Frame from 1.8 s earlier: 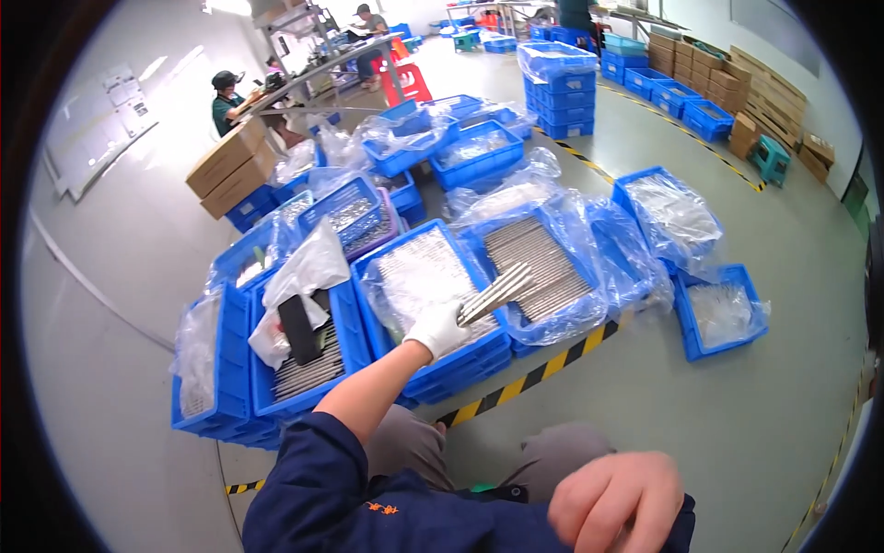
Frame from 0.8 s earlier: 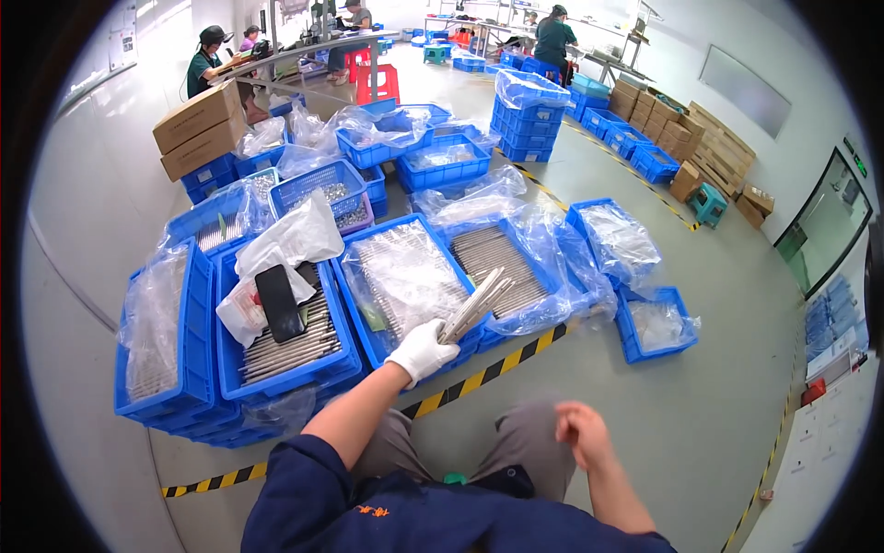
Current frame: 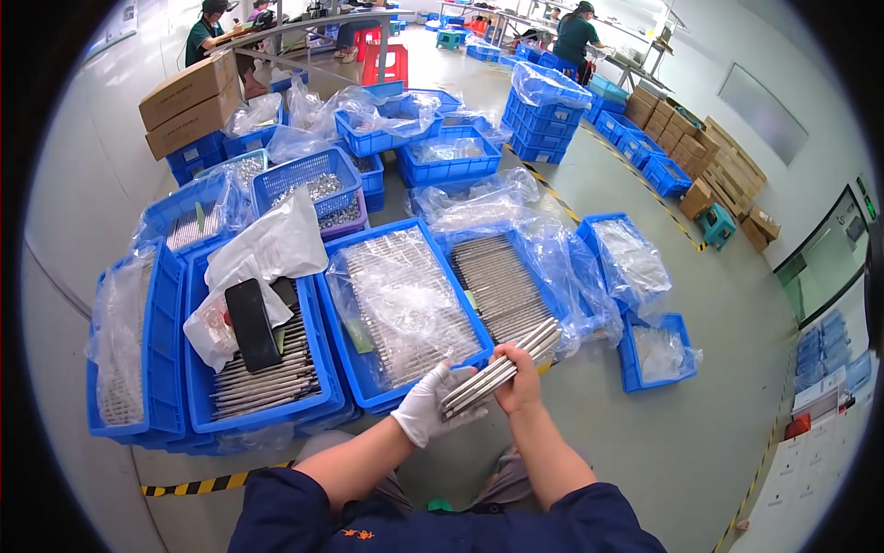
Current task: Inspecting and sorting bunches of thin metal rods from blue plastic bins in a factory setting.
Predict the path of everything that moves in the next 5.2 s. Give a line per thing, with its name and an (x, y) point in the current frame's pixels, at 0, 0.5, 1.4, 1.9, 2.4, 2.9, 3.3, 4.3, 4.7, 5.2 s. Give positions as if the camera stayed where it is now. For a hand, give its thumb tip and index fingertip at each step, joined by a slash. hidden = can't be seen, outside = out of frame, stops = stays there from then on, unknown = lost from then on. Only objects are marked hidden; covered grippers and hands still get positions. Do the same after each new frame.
bunch of thin metal rods: (500, 369) (491, 371) (434, 348) (431, 348) (436, 352) (433, 354) (428, 350) (428, 348) (399, 331) (430, 361)
left hand: (447, 362)/(474, 376) (477, 399)/(486, 409) (445, 395)/(448, 388) (442, 393)/(446, 384) (448, 397)/(454, 385) (446, 398)/(448, 386) (442, 394)/(445, 384) (435, 393)/(444, 381) (412, 367)/(416, 360) (439, 401)/(435, 401)
right hand: (505, 349)/(504, 353) (478, 364)/(477, 364) (487, 363)/(472, 349) (526, 325)/(516, 310) (525, 332)/(521, 315) (524, 333)/(519, 318) (461, 382)/(454, 371) (447, 403)/(438, 407) (437, 474)/(431, 475) (529, 333)/(514, 335)

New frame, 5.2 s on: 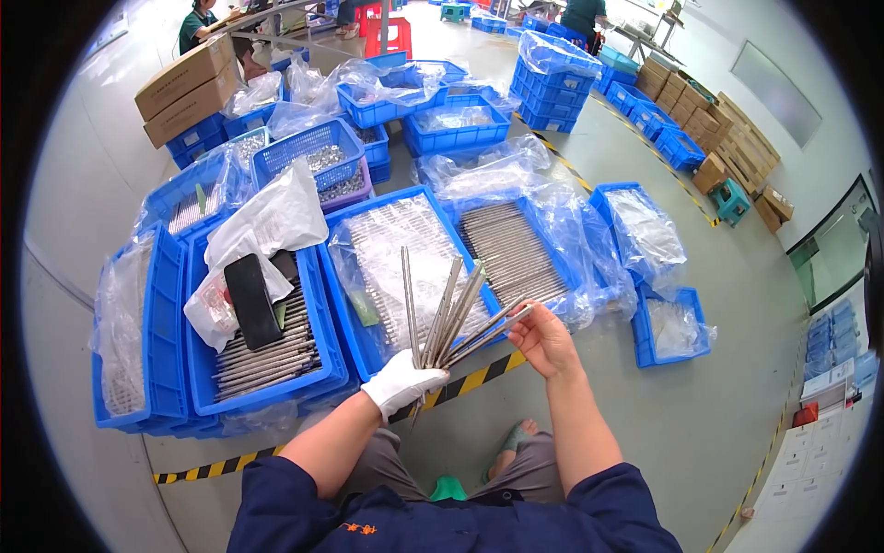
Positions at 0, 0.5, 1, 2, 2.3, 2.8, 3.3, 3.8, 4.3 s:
left hand: (446, 374)/(442, 374) (443, 371)/(444, 367) (444, 370)/(447, 361) (444, 375)/(447, 363) (446, 375)/(448, 362) (441, 377)/(443, 363) (446, 376)/(446, 363) (453, 361)/(457, 357) (449, 356)/(456, 348)
right hand: (540, 302)/(525, 303) (539, 308)/(530, 304) (532, 313)/(527, 307) (536, 326)/(534, 318) (534, 319)/(534, 317) (530, 329)/(531, 322) (535, 330)/(534, 317) (469, 355)/(467, 345) (471, 369)/(461, 372)

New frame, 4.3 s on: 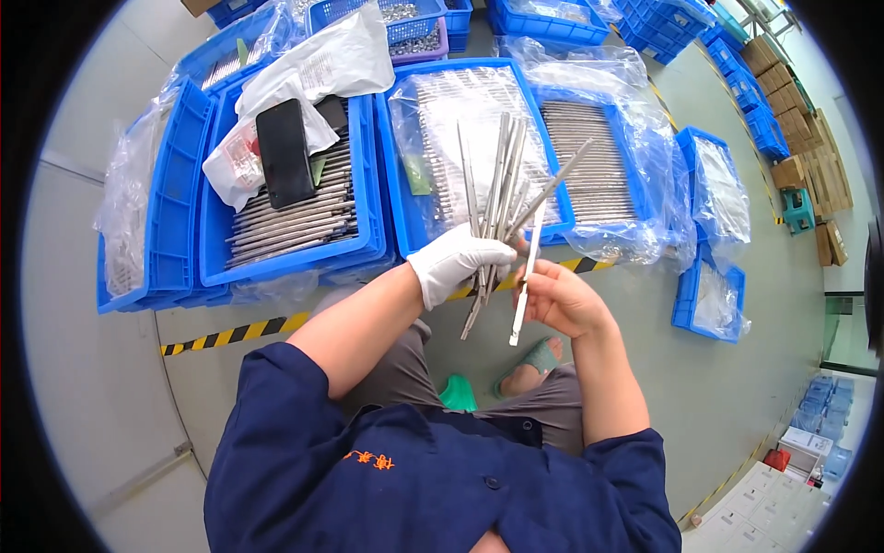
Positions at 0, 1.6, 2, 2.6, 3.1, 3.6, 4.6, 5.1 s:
bunch of thin metal rods: (495, 214) (504, 232) (494, 229) (496, 218) (480, 213) (507, 247) (491, 216) (477, 208)
left hand: (514, 253)/(522, 245) (512, 271)/(515, 266) (508, 262)/(513, 261) (512, 260)/(518, 250) (499, 249)/(507, 229) (519, 285)/(522, 282) (509, 252)/(512, 237) (497, 239)/(504, 213)
right hand: (533, 275)/(519, 275) (529, 263)/(530, 247) (548, 252)/(549, 239) (505, 293)/(491, 293) (526, 304)/(517, 293) (609, 241)/(605, 229) (547, 261)/(537, 257) (473, 361)/(462, 360)

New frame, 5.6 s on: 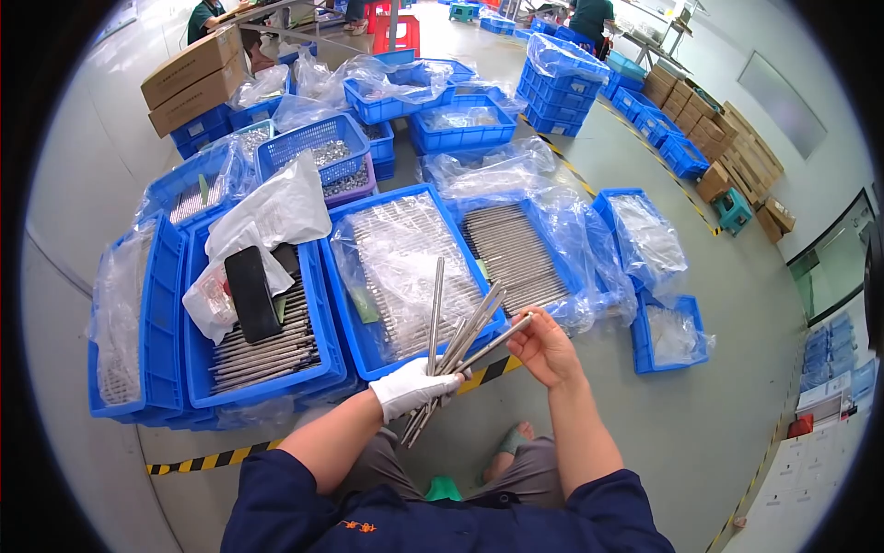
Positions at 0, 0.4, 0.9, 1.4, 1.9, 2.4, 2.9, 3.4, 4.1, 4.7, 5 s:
bunch of thin metal rods: (445, 359) (441, 360) (438, 359) (423, 337) (409, 332) (417, 341) (453, 377) (447, 375) (439, 371) (424, 357) (403, 339)
left hand: (466, 380)/(466, 378) (464, 379)/(464, 381) (458, 371)/(460, 374) (449, 350)/(457, 339) (439, 346)/(438, 324) (449, 356)/(448, 347) (473, 391)/(464, 396) (469, 396)/(464, 398) (465, 380)/(466, 382) (447, 363)/(453, 346) (423, 336)/(421, 317)
right hand: (536, 315)/(528, 310) (526, 326)/(522, 317) (492, 341)/(490, 331) (480, 359)/(468, 363) (432, 458)/(421, 457) (479, 416)/(469, 406) (522, 326)/(516, 320) (505, 347)/(503, 342) (473, 359)/(467, 352) (458, 379)/(450, 386) (434, 427)/(426, 434)

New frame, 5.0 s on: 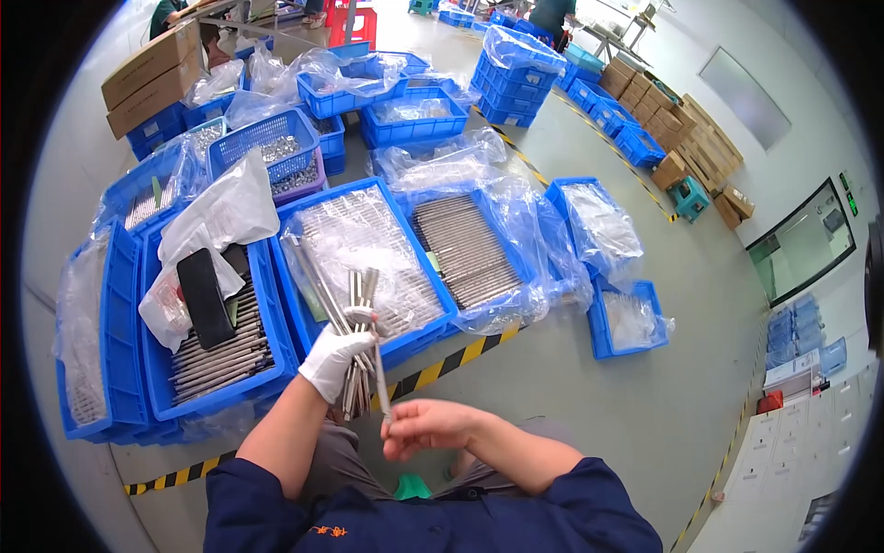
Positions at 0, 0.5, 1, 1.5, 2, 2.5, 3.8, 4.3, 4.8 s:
bunch of thin metal rods: (355, 339) (388, 368) (408, 389) (405, 385) (380, 357) (361, 347) (425, 395) stops
left hand: (375, 335)/(372, 316) (413, 378)/(414, 379) (430, 402)/(426, 406) (426, 398)/(422, 398) (400, 361)/(403, 343) (380, 345)/(380, 322) (430, 420)/(442, 413) (430, 418)/(441, 411) (423, 418)/(433, 412)
right hand: (393, 427)/(386, 434) (458, 329)/(451, 325) (469, 321)/(461, 316) (447, 341)/(441, 337) (432, 354)/(424, 361) (397, 431)/(390, 437) (487, 301)/(475, 298) (486, 314)/(478, 306) (483, 332)/(482, 321)

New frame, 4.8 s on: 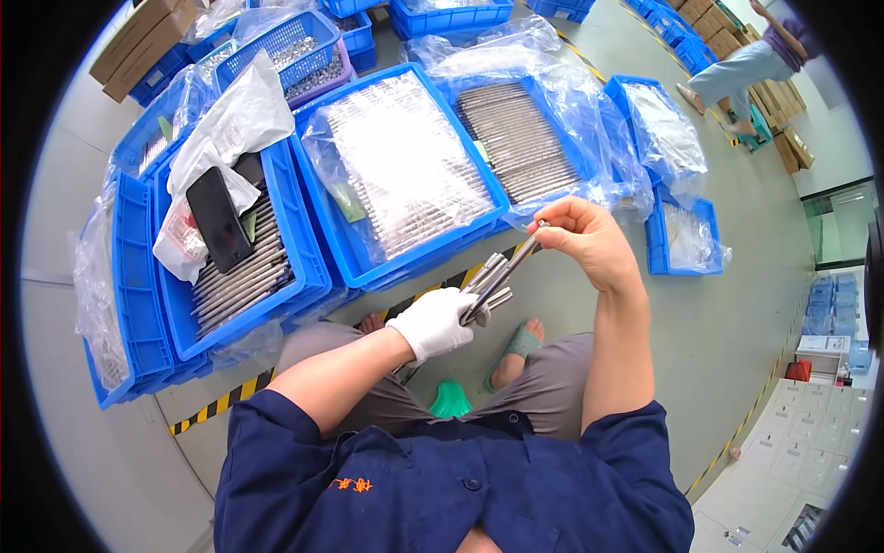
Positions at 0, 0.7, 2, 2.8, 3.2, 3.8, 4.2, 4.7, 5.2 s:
bunch of thin metal rods: (464, 304) (459, 301) (449, 298) (431, 295) (410, 254) (409, 267) (398, 250) (474, 298) (456, 310)
left hand: (465, 328)/(477, 321) (464, 321)/(475, 310) (464, 311)/(471, 304) (462, 288)/(468, 231) (433, 234)/(442, 217) (427, 239)/(429, 242) (391, 197)/(400, 205) (506, 333)/(494, 314) (473, 364)/(466, 345)
right hand: (540, 231)/(539, 217) (541, 219)/(533, 213) (541, 221)/(534, 213) (582, 195)/(574, 194) (479, 243)/(462, 253) (443, 352)/(429, 360) (491, 350)/(487, 344) (491, 300)/(460, 284) (459, 327)/(436, 324)

